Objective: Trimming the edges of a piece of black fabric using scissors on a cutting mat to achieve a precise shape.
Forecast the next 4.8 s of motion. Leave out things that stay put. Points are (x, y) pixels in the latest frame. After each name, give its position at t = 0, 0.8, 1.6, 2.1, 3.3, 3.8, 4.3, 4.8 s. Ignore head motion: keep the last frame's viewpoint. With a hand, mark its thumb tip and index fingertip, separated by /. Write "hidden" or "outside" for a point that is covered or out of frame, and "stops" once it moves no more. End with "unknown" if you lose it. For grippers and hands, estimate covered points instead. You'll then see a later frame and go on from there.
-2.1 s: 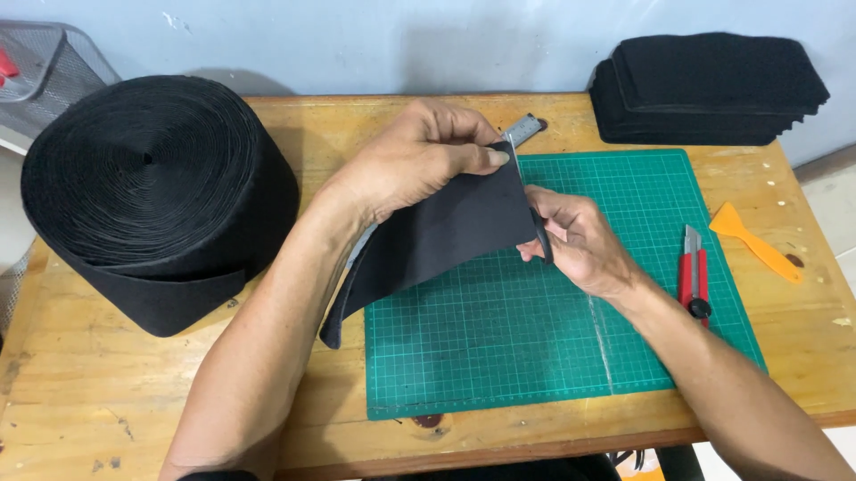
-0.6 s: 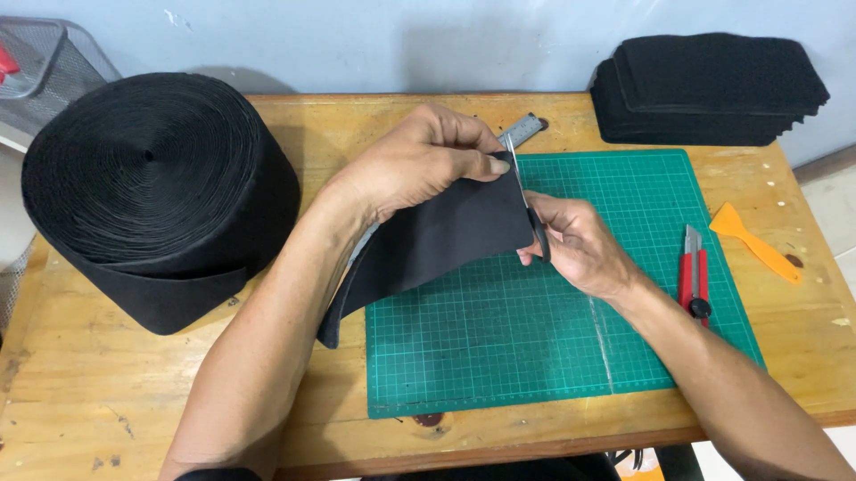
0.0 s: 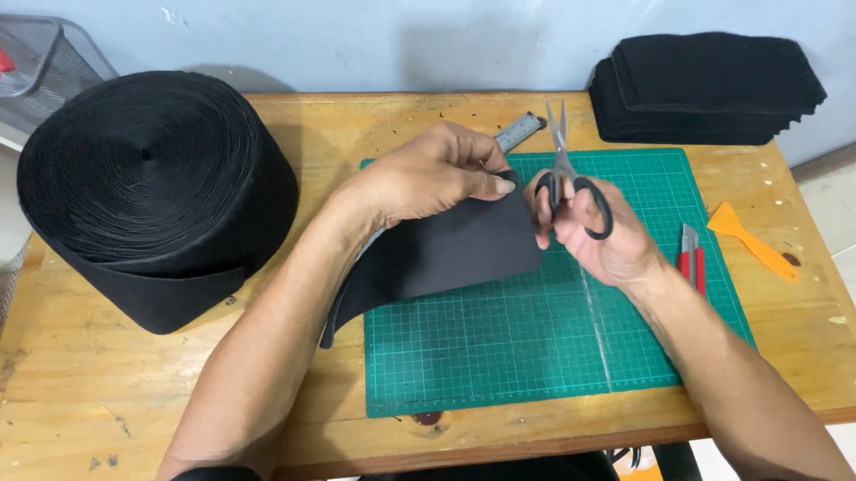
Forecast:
black rectangular fabric piece: (428, 254) (436, 256) (422, 280) (422, 280) (452, 261) (452, 260) (451, 246) (448, 247)
black-handled scissors: (564, 171) (542, 178) (516, 194) (501, 203) (576, 152) (573, 157) (571, 156) (581, 148)
left hand: (495, 185)/(504, 185) (515, 133)/(519, 170) (504, 190)/(499, 143) (468, 192)/(462, 139) (518, 209)/(524, 190) (517, 207)/(521, 184) (511, 187)/(513, 171) (508, 200)/(507, 170)
right hand: (577, 187)/(543, 215) (523, 224)/(543, 186) (518, 223)/(543, 192) (518, 228)/(535, 195) (540, 186)/(575, 158) (539, 190)/(576, 161) (539, 191)/(573, 161) (547, 180)/(574, 163)

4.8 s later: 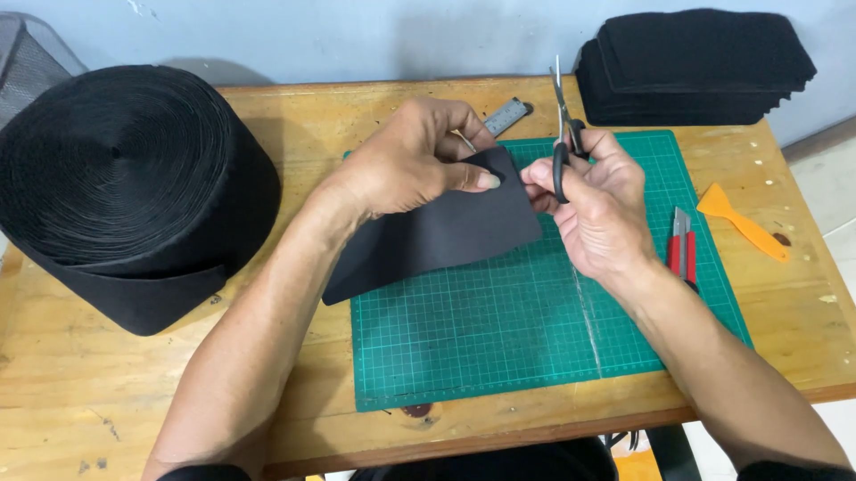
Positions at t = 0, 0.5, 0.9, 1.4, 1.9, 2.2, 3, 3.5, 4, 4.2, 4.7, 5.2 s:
black rectangular fabric piece: (431, 235) (435, 240) (434, 244) (427, 229) (430, 226) (429, 235) (448, 197) (458, 150) (372, 88) (391, 93) (411, 101) (416, 100)
black-handled scissors: (564, 130) (554, 138) (557, 136) (637, 102) (590, 113) (576, 123) (572, 127) (605, 108) (561, 145) (543, 155) stops
left hand: (491, 186)/(490, 155) (496, 194)/(495, 164) (494, 190)/(494, 166) (478, 164)/(468, 148) (487, 176)/(473, 161) (493, 179)/(477, 164) (597, 310)/(533, 303) (550, 157)/(519, 124) (493, 87)/(471, 65) (498, 89)/(475, 72) (516, 111)/(487, 87) (512, 107)/(484, 83)
right hand: (531, 165)/(559, 146) (523, 170)/(555, 147) (525, 170)/(558, 147) (587, 128)/(618, 118) (551, 153)/(584, 127) (541, 160)/(571, 137) (538, 154)/(572, 138) (562, 139)/(612, 111) (550, 173)/(531, 182) (537, 182)/(516, 192) (529, 190)/(514, 197) (540, 184)/(515, 202)

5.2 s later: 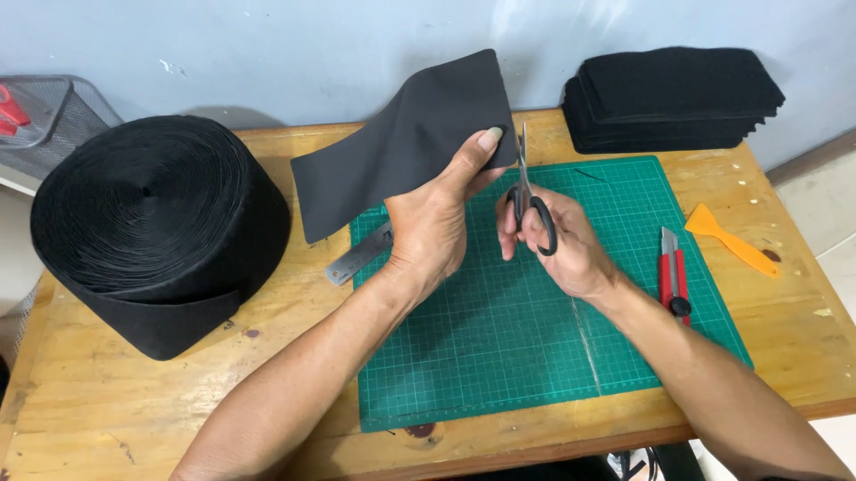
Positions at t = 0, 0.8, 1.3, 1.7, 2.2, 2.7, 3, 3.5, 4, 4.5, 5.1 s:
black rectangular fabric piece: (407, 142) (413, 146) (413, 147) (412, 150) (415, 150) (419, 153) (420, 156) (419, 154) (426, 159) (435, 164) (441, 168)
black-handled scissors: (526, 188) (524, 189) (525, 190) (524, 191) (525, 189) (528, 186) (532, 187) (529, 190) (534, 187) (537, 180) (542, 177)
left hand: (495, 144)/(470, 124) (503, 152)/(478, 132) (502, 152)/(479, 132) (505, 156)/(480, 135) (505, 158)/(481, 135) (510, 161)/(488, 137) (509, 164)/(490, 141) (508, 163)/(494, 144) (510, 168)/(497, 149) (516, 173)/(504, 155) (519, 180)/(507, 159)
right hand: (522, 211)/(503, 228) (512, 220)/(503, 233) (516, 220)/(502, 237) (518, 221)/(503, 241) (512, 218)/(508, 239) (519, 211)/(507, 236) (524, 210)/(510, 230) (522, 213)/(505, 235) (526, 209)/(512, 233) (519, 202)/(508, 223) (527, 197)/(523, 223)

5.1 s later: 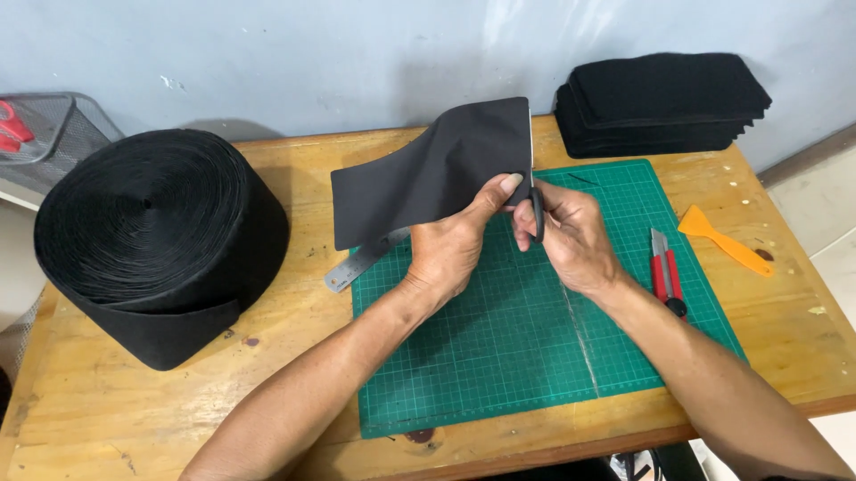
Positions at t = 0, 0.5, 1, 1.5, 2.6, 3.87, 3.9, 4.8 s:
black rectangular fabric piece: (435, 175) (436, 179) (432, 177) (431, 180) (430, 257) (413, 212) (413, 212) (420, 218)
black-handled scissors: (534, 182) (541, 178) (540, 178) (551, 165) (531, 190) (504, 211) (504, 213) (510, 218)
left hand: (512, 185)/(500, 164) (526, 191)/(512, 177) (522, 193)/(509, 175) (524, 191)/(515, 185) (470, 203)/(470, 198) (438, 125)/(426, 149) (439, 125)/(427, 150) (445, 130)/(433, 158)
right hand: (519, 202)/(517, 227) (529, 197)/(516, 216) (530, 196)/(520, 222) (528, 190)/(530, 192) (514, 230)/(522, 203) (500, 243)/(506, 258) (499, 241)/(503, 256) (508, 244)/(505, 258)

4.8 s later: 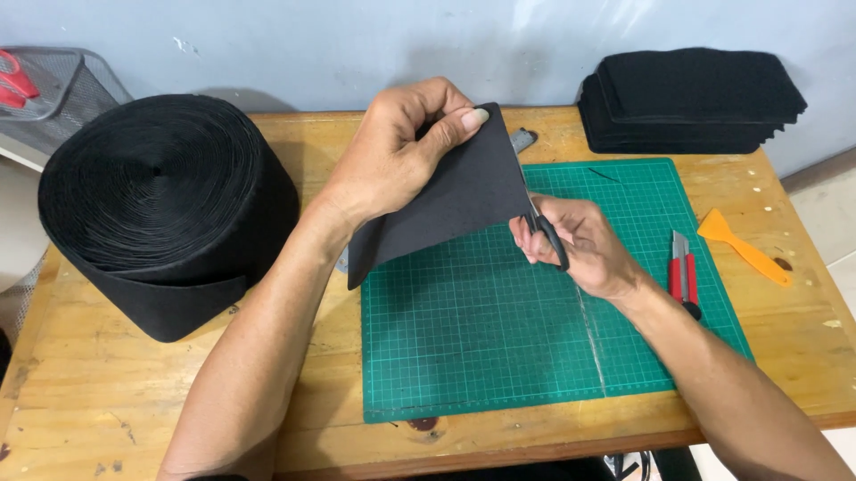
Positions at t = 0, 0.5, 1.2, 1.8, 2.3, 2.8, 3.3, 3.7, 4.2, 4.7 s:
black rectangular fabric piece: (441, 203) (442, 203) (441, 215) (436, 254) (427, 256) (438, 239) (377, 192) (434, 226) (437, 217) (443, 221)
black-handled scissors: (534, 210) (532, 210) (549, 177) (522, 193) (561, 158) (541, 175) (648, 129) (591, 149) (553, 182) (535, 203)
left hand: (477, 112)/(460, 141) (474, 112)/(460, 139) (484, 130)/(468, 161) (508, 181)/(487, 146) (507, 215)/(502, 181) (481, 157)/(487, 152) (416, 110)/(397, 133) (468, 135)/(449, 155) (478, 134)/(460, 159) (482, 132)/(470, 155)
right hand: (531, 236)/(524, 250) (528, 240)/(521, 251) (545, 202)/(540, 226) (518, 217)/(560, 200) (535, 182)/(566, 166) (524, 213)/(551, 181) (611, 142)/(635, 137) (556, 185)/(576, 161) (549, 211)/(542, 227) (528, 235)/(520, 243)

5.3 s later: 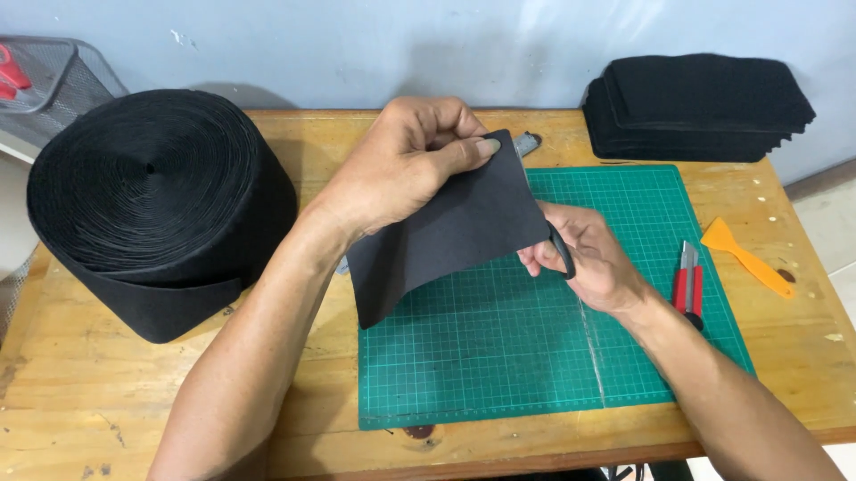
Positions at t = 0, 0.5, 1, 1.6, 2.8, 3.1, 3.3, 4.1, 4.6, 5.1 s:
black rectangular fabric piece: (448, 230) (448, 233) (448, 236) (449, 242) (436, 250) (434, 251) (432, 253) (426, 252) (423, 253) (419, 254)
black-handled scissors: (543, 214) (541, 213) (539, 209) (535, 208) (533, 218) (529, 217) (530, 219) (526, 221) stops
left hand: (493, 145)/(472, 167) (498, 148)/(471, 174) (501, 153)/(471, 179) (501, 154)/(505, 175) (502, 168)/(505, 188) (498, 172)/(506, 183) (500, 175)/(508, 186) (491, 180)/(502, 190) (491, 178)/(498, 191) (490, 184)/(497, 196)
right hand: (536, 246)/(526, 257) (530, 250)/(546, 264) (532, 235)/(536, 262) (538, 235)/(532, 262) (533, 244)/(533, 263) (524, 245)/(539, 269) (534, 247)/(528, 266) (527, 250)/(532, 270) (529, 253)/(525, 273) (531, 259)/(528, 279)

